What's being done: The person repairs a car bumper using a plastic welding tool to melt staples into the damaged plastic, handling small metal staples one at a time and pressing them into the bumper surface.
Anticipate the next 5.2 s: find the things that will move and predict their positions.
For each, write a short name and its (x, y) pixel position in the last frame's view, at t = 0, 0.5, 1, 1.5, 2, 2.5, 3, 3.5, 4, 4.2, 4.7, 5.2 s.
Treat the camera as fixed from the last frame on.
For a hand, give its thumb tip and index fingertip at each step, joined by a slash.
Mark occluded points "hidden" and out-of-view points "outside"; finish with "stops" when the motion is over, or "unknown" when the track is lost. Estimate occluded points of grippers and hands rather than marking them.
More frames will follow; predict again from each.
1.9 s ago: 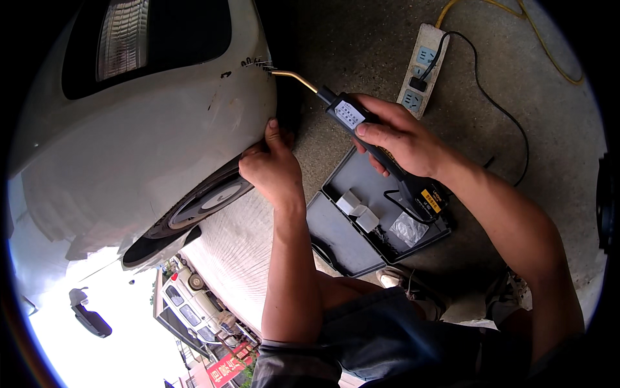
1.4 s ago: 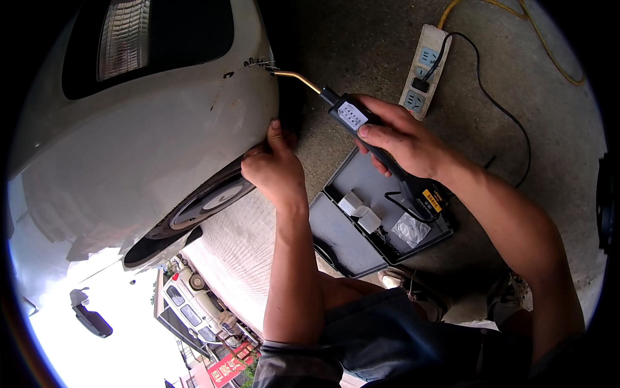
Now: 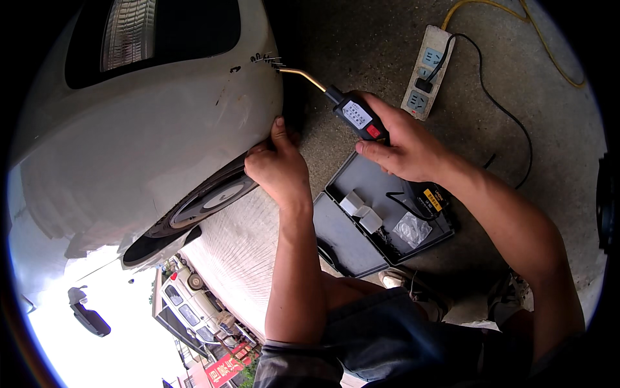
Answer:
black plastic welding gun: (384, 145) (383, 144) (384, 143) (383, 144) (384, 145) (385, 145) (386, 146) (386, 145) (403, 155) (451, 169) (518, 152) (518, 152)
right hand: (359, 149)/(352, 114) (359, 144)/(345, 98) (360, 144)/(347, 98) (360, 144)/(347, 97) (361, 144)/(348, 96) (361, 146)/(349, 94) (360, 152)/(354, 110) (359, 148)/(351, 94) (381, 161)/(374, 116) (438, 173)/(428, 129) (415, 130)/(402, 109) (293, 72)/(292, 64)

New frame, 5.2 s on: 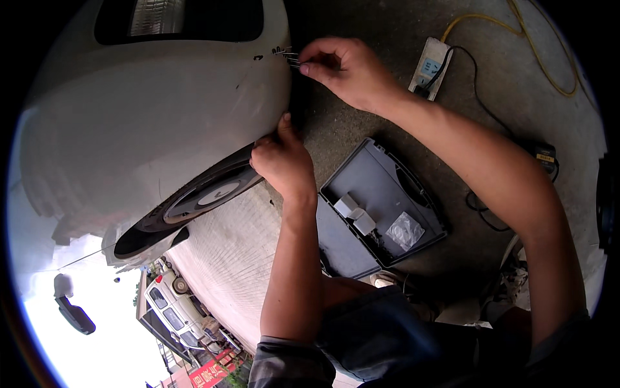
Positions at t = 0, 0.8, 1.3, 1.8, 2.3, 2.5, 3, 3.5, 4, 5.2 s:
left hand: (284, 112)/(291, 131) (282, 113)/(290, 131) (290, 113)/(293, 130) (285, 110)/(289, 127) (287, 110)/(287, 127) (285, 108)/(288, 128) (297, 113)/(288, 120) (362, 220)/(357, 212) (388, 247)/(381, 241) (392, 216)/(386, 206)
right hand: (302, 71)/(301, 64) (450, 34)/(449, 19) (547, 232)/(551, 225) (548, 257)/(548, 253) (549, 251)/(551, 249) (549, 248)/(551, 247) (549, 248)/(551, 245) (544, 235)/(544, 231) (532, 238)/(534, 232) (508, 202)/(508, 195)

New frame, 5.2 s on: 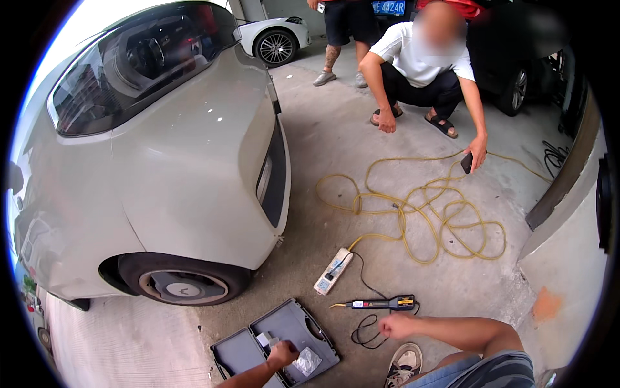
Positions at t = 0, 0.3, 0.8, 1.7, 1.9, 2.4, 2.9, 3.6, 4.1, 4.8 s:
black plastic welding gun: (380, 305) (378, 304) (380, 302) (361, 334) (361, 335) (363, 338) (360, 336) (340, 299) (321, 307) (321, 307)
small wavy metal staple: hidden hidden (288, 312) (274, 318) (275, 320) (282, 324) (296, 303) (311, 246) (288, 257) (308, 255)
left hand: (298, 355)/(294, 350) (294, 328)/(297, 323) (284, 314)/(289, 308) (280, 327)/(276, 310) (283, 329)/(279, 313) (289, 335)/(285, 317) (302, 328)/(296, 296) (232, 256)/(236, 247) (231, 248)/(233, 236) (229, 261)/(233, 252)
right hand: (385, 336)/(386, 333) (391, 315)/(390, 299) (389, 311)/(386, 297) (371, 351)/(360, 334) (372, 351)/(361, 336) (376, 355)/(366, 340) (363, 353)/(363, 345) (327, 285)/(331, 289) (311, 302)/(313, 304) (311, 291)/(312, 296)

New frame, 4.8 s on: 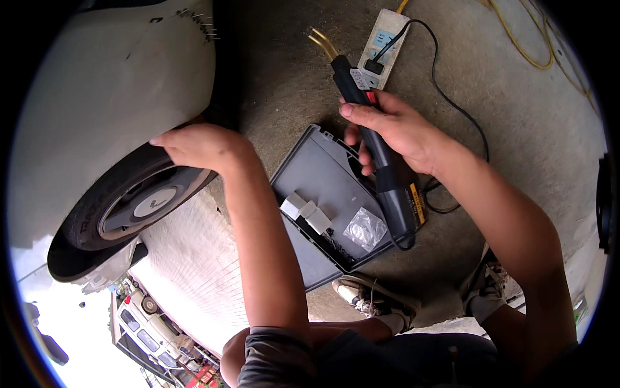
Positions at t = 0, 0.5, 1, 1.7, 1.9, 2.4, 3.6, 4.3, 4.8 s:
black plastic welding gun: (376, 145) (461, 105) (368, 115) (347, 106) (341, 106) (329, 109) (325, 103) stops
small wavy metal staple: (310, 31) (298, 35) (243, 43) (215, 40) (212, 37) (213, 40) stops
left hand: (150, 137)/(164, 109) (219, 94)/(185, 93) (212, 81)/(175, 96) (207, 82)/(180, 100) (209, 82)/(182, 100) stops
right hand: (342, 110)/(350, 120) (412, 96)/(413, 83) (335, 84)/(341, 96) (310, 83)/(323, 96) (306, 84)/(318, 96) (302, 91)/(313, 101) (302, 93)/(309, 97) stops

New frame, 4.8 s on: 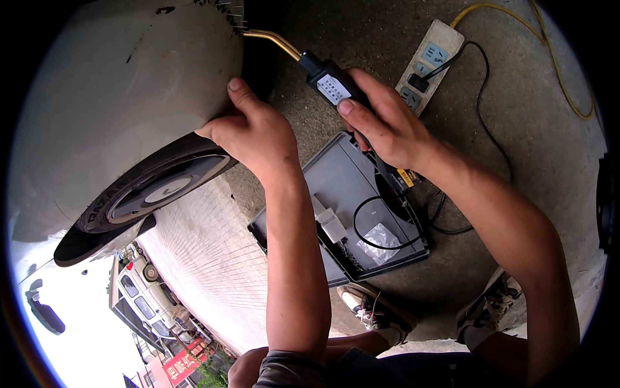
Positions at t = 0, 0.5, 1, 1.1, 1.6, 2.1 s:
black plastic welding gun: (362, 118) (360, 120) (347, 126) (345, 125) (344, 118) (343, 115)
small wavy metal staple: (240, 33) (239, 33) (225, 51) (225, 55) stops
left hand: (233, 81)/(208, 95) (234, 81)/(211, 96) (226, 89)/(211, 104) (226, 90)/(209, 104) (228, 89)/(200, 99) (221, 94)/(200, 95)
right hand: (339, 106)/(344, 107) (337, 126)/(341, 93) (338, 134)/(335, 98) (338, 137)/(336, 99) (336, 127)/(337, 107) (336, 126)/(334, 104)

